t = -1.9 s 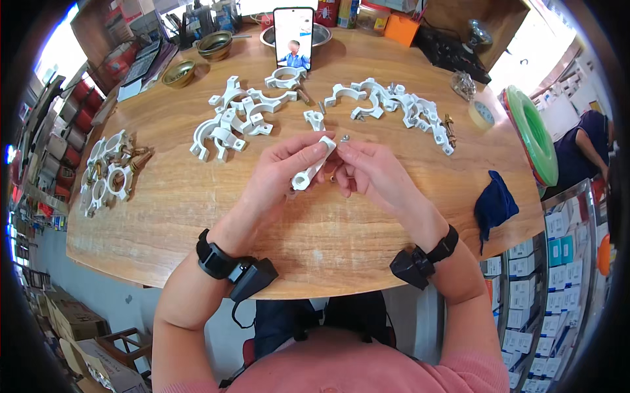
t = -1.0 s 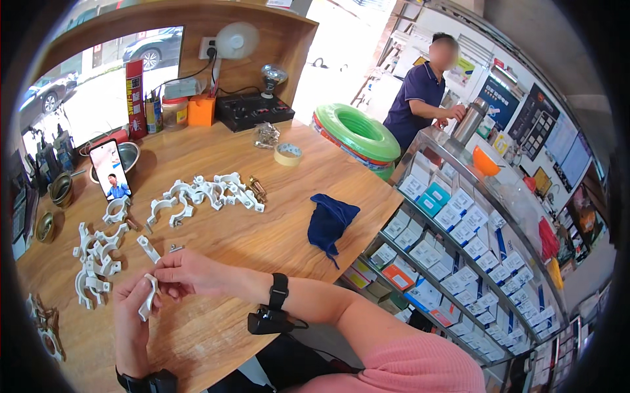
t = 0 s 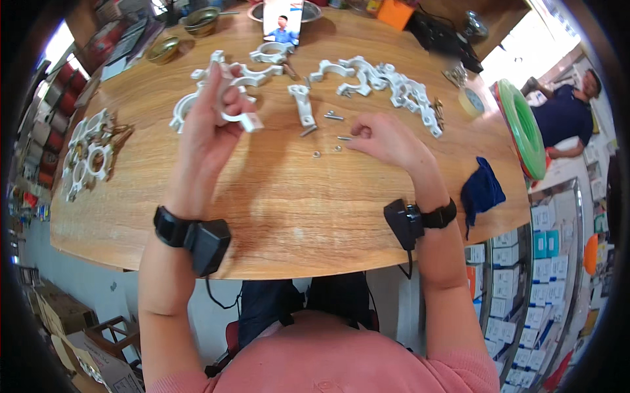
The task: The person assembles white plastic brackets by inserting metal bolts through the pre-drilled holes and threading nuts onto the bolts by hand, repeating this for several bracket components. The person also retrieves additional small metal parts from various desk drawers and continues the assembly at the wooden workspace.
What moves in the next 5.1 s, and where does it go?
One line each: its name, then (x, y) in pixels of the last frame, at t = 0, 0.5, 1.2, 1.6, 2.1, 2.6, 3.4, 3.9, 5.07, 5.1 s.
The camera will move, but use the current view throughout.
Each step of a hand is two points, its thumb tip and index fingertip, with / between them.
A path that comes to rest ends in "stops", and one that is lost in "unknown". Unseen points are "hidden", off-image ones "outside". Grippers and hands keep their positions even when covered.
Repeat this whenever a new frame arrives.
white plastic clamp half with socket: (226, 98) (178, 88) (171, 97) (235, 106) (245, 118) (253, 123) (230, 123) (251, 144) (264, 105) (269, 104)
plain white plastic clamp half: (246, 79) (246, 79) (219, 82) (223, 32) (256, 83) (264, 85) (265, 108) (275, 131) (281, 85) (286, 85)
silver metal bolt: (345, 139) (352, 139) (352, 139) (352, 139) (352, 139) (352, 139) (352, 139) (359, 139) hidden hidden
left hand: (213, 67)/(240, 71) (155, 66)/(181, 53) (144, 70)/(165, 58) (220, 59)/(244, 67) (236, 80)/(257, 64) (247, 85)/(271, 68) (227, 76)/(255, 75) (250, 103)/(274, 102) (294, 110)/(289, 74) (295, 112)/(292, 74)
right hand: (356, 145)/(363, 136) (354, 122)/(360, 121) (231, 76)/(238, 71) (275, 68)/(279, 54) (278, 121)/(283, 93) (282, 128)/(283, 103) (386, 95)/(383, 84) (359, 143)/(362, 137) (289, 114)/(293, 86) (289, 112)/(294, 84)

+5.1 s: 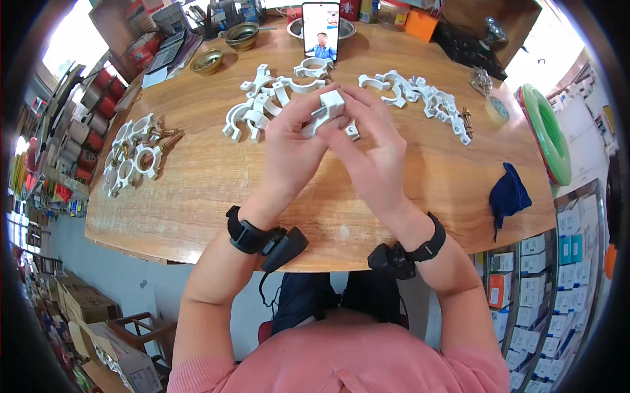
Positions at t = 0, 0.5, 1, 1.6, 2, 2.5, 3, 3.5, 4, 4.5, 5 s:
white plastic clamp half with socket: (318, 116) (333, 135) (323, 151) (331, 154) (339, 161) (350, 165) (341, 166) (352, 164) (342, 165) (348, 155) (346, 152)
plain white plastic clamp half: (336, 100) (340, 100) (334, 121) (328, 145) (324, 159) (331, 163) (325, 163) (333, 162) (324, 163) (324, 157) (322, 153)
silver metal bolt: hidden (334, 113) (339, 121) (345, 130) (348, 135) (353, 137) (356, 136) (359, 134) (349, 137) (349, 125) (347, 122)
small silver nut: (373, 125) (373, 125) (373, 125) (376, 119) (345, 131) (350, 127) (361, 128) (358, 124) (358, 123) (343, 118) (345, 115)
left hand: (340, 122)/(335, 91) (325, 104)/(336, 95) (329, 112)/(335, 119) (339, 118)/(343, 130) (339, 120)/(344, 135) (344, 132)/(349, 140) (338, 134)/(343, 139) (348, 128)/(353, 137) (338, 127)/(346, 134) (336, 121)/(342, 126) (334, 120)/(339, 122)
right hand: (337, 123)/(339, 99) (346, 111)/(345, 94) (397, 130)/(397, 126) (379, 124)/(377, 118) (355, 142)/(355, 130) (364, 143)/(363, 130) (358, 148)/(363, 139) (366, 145)/(364, 130) (359, 144)/(360, 130) (373, 142)/(360, 125) (374, 140)/(363, 129)

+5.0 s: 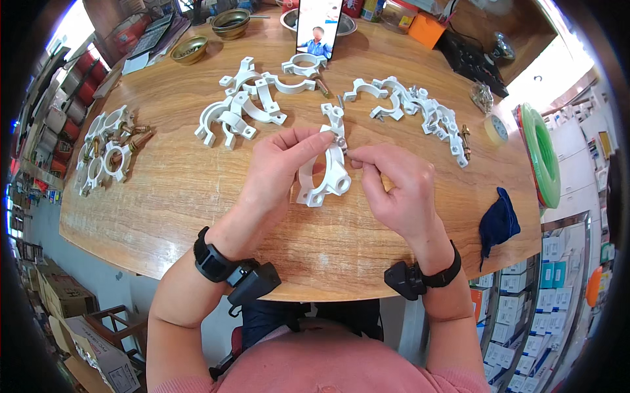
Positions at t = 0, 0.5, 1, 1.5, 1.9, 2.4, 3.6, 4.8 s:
white plastic clamp half with socket: (335, 175) (337, 158) (349, 153) (346, 153) (341, 151) (342, 151) (352, 171) (333, 155)
plain white plastic clamp half: (306, 173) (312, 164) (331, 152) (324, 148) (315, 148) (314, 146) (338, 150) (351, 190)
silver metal bolt: (340, 140) (333, 126) (357, 134) (356, 137) (353, 135) (354, 135) (362, 155) hidden
small silver nut: (341, 140) (332, 127) (357, 134) (357, 137) (352, 135) (354, 135) hidden hidden
left hand: (324, 136)/(330, 137) (312, 126)/(320, 123) (355, 180)/(350, 131) (360, 180)/(346, 128) (353, 177)/(340, 128) (350, 180)/(337, 128) (356, 193)/(344, 134) (349, 165)/(355, 134)
right hand: (369, 164)/(358, 151) (330, 188)/(344, 174) (335, 191)/(355, 188) (368, 161)/(364, 133) (371, 159)/(369, 134) (369, 153)/(366, 132) (361, 156)/(368, 155) (368, 154)/(372, 131)

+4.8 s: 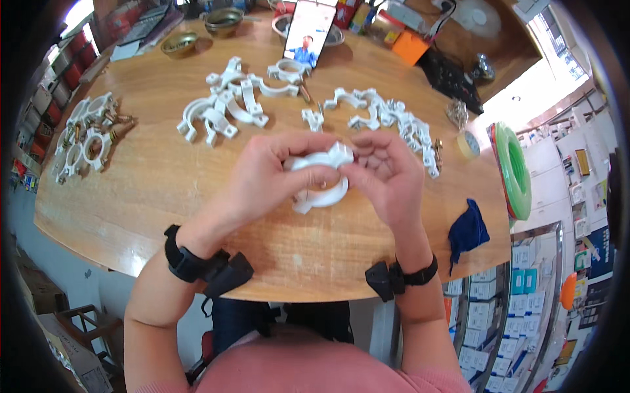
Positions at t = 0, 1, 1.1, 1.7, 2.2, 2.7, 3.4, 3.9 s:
white plastic clamp half with socket: (315, 162) (292, 168) (302, 178) (302, 165) (315, 166) (329, 198) (301, 189) (308, 196)
plain white plastic clamp half: (330, 196) (330, 152) (336, 160) (343, 183) (340, 155) (345, 157) (313, 179) (293, 193)
silver metal bolt: hidden hidden (326, 204) hidden hidden hidden (288, 216) (287, 221)
silver metal bolt: hidden hidden (358, 139) (345, 157) (321, 161) (340, 170) (317, 154) (325, 166)
small silver nut: hidden hidden hidden hidden hidden hidden (343, 182) (345, 169)
left hand: (329, 172)/(336, 143) (291, 124)/(308, 136) (303, 132)/(321, 140) (326, 168)/(329, 146) (335, 180)/(330, 158) (327, 163)/(337, 153) (307, 141)/(317, 152) (318, 155)/(319, 172)
right hand: (348, 163)/(353, 142) (348, 166)/(351, 161) (357, 155)/(359, 148) (352, 166)/(357, 153) (350, 173)/(359, 156) (352, 168)/(362, 145) (347, 187)/(345, 179) (347, 176)/(348, 166)

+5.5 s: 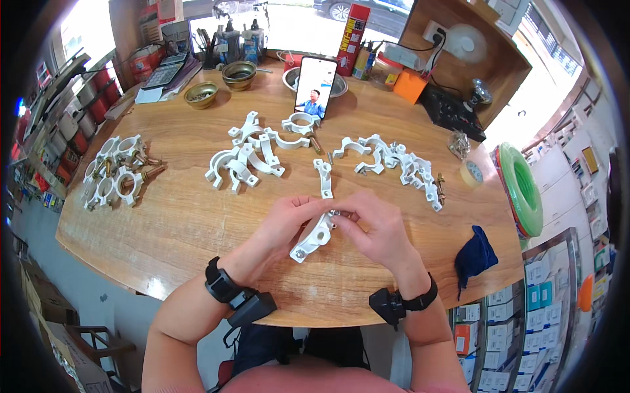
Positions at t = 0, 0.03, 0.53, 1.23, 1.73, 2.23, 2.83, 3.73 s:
white plastic clamp half with socket: (318, 236) (319, 234) (310, 237) (318, 239) (316, 231) (315, 230) (316, 228) (337, 212)
plain white plastic clamp half: (306, 231) (307, 229) (306, 231) (305, 233) (303, 225) (303, 223) (303, 221) (319, 205)
silver metal bolt: (300, 254) (301, 253) (294, 254) (299, 255) (296, 249) (296, 248) (296, 245) (312, 241)
silver metal bolt: (332, 213) (333, 211) (329, 215) (334, 216) (330, 208) (329, 206) (328, 204) (347, 198)
small silver nut: (335, 213) (336, 211) (335, 213) (337, 214) (332, 207) (330, 205) (329, 204) (348, 198)
left hand: (327, 200)/(336, 208) (326, 199)/(336, 207) (324, 202)/(333, 211) (327, 203)/(330, 215) (322, 196)/(328, 207) (322, 193)/(324, 207) (321, 189)/(323, 204) (343, 231)/(343, 197)
right hand: (337, 222)/(335, 208) (337, 222)/(335, 208) (334, 219)/(339, 211) (341, 223)/(344, 211) (338, 218)/(339, 203) (342, 218)/(342, 207) (345, 212)/(341, 200) (347, 205)/(355, 195)

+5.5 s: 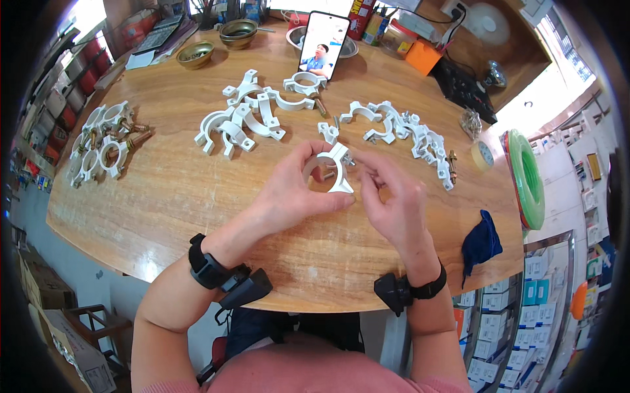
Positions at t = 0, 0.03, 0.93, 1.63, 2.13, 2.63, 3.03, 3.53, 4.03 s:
plain white plastic clamp half: (314, 163) (314, 163) (311, 162) (313, 162) (312, 162) (311, 161) (315, 163) (326, 159) (331, 163)
right hand: (366, 178)/(362, 161) (367, 178)/(363, 160) (368, 175)/(361, 161) (372, 175)/(360, 160) (370, 175)/(360, 161) (370, 174)/(360, 159) (372, 176)/(362, 162) (357, 175)/(361, 166) (355, 170)/(357, 174)

